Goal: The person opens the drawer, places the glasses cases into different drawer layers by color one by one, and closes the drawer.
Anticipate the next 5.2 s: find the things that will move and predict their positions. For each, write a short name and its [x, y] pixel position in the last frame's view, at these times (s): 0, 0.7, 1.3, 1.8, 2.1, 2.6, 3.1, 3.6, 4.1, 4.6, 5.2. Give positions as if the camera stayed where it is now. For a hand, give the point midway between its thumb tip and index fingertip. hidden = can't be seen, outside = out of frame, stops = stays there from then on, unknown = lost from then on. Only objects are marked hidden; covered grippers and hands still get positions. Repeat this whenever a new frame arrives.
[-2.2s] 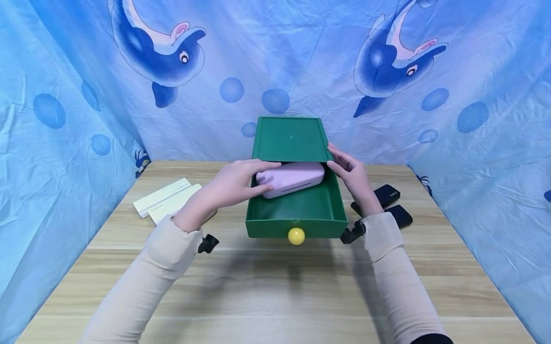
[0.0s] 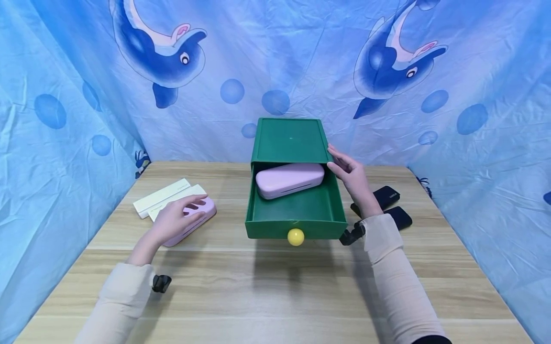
pink glasses case: [193, 220] [191, 220] [191, 219] [191, 220] [191, 220] [192, 219] [197, 210] [198, 202] [197, 197] [217, 191] [256, 183]
left hand: [199, 205] [181, 215] [180, 225] [180, 226] [180, 225] [182, 223] [185, 215] [186, 208] [182, 202] [201, 194] [240, 185]

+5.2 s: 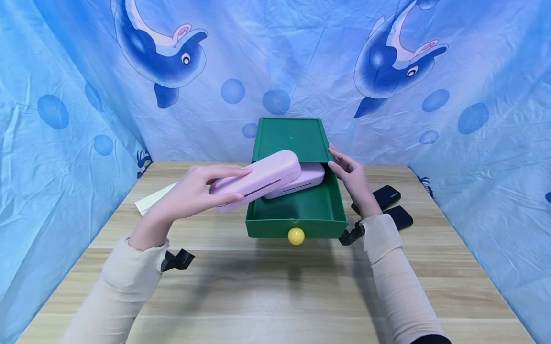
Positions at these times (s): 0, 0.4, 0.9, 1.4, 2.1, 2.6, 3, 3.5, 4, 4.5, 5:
pink glasses case: [256, 181] [282, 180] [294, 188] [295, 194] [297, 197] [297, 199] stops
left hand: [240, 184] [266, 185] [281, 193] [285, 197] [288, 201] [289, 205] [288, 208] [286, 209] [285, 210] [286, 208] [286, 200]

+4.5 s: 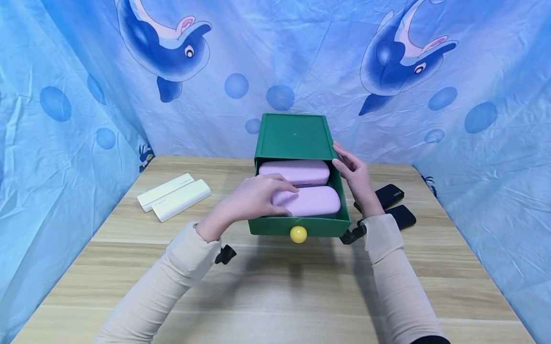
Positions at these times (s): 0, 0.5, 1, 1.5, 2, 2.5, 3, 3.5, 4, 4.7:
left hand: [290, 206] [290, 197] [283, 195] [286, 223] [283, 242] [286, 254] [284, 248] [292, 250] [294, 239] [294, 233]

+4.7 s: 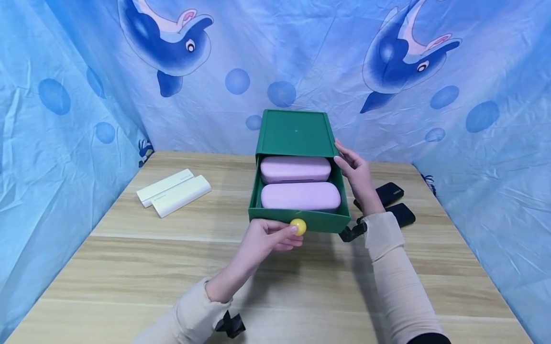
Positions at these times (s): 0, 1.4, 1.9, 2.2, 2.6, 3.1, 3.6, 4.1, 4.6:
pink glasses case: [295, 169] [295, 163] [295, 160] [294, 158] hidden hidden hidden hidden hidden
pink glasses case: [300, 196] [301, 184] [300, 177] [300, 172] [299, 167] [298, 161] hidden hidden hidden
green drawer with yellow knob: [299, 213] [300, 199] [301, 190] [301, 186] [299, 180] [298, 174] [297, 172] stops
left hand: [296, 230] [298, 214] [298, 205] [298, 200] [297, 192] [296, 182] [295, 176] [295, 172] [295, 171]

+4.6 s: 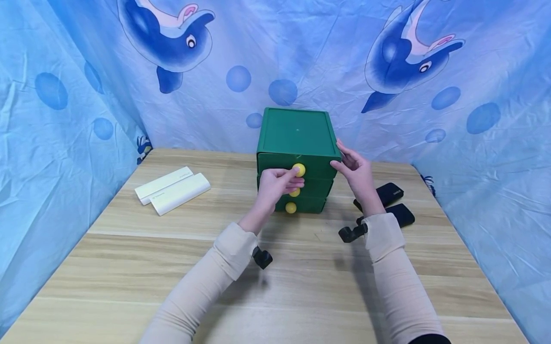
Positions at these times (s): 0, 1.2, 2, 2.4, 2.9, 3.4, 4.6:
left hand: [296, 171] [291, 179] [294, 198] [295, 192] [296, 191] [296, 191] [296, 201]

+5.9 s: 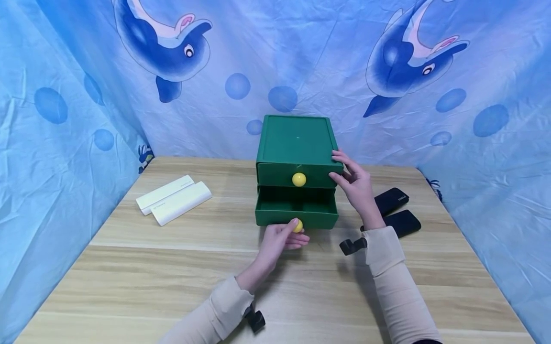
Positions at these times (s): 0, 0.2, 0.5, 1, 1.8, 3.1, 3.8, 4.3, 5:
green drawer with yellow knob: [296, 208] [297, 209] [297, 209] [297, 209] [296, 209] [295, 215] [296, 218] [296, 220] [297, 224]
left hand: [297, 226] [297, 226] [297, 226] [296, 227] [296, 228] [296, 241] [297, 245] [297, 251] [298, 263]

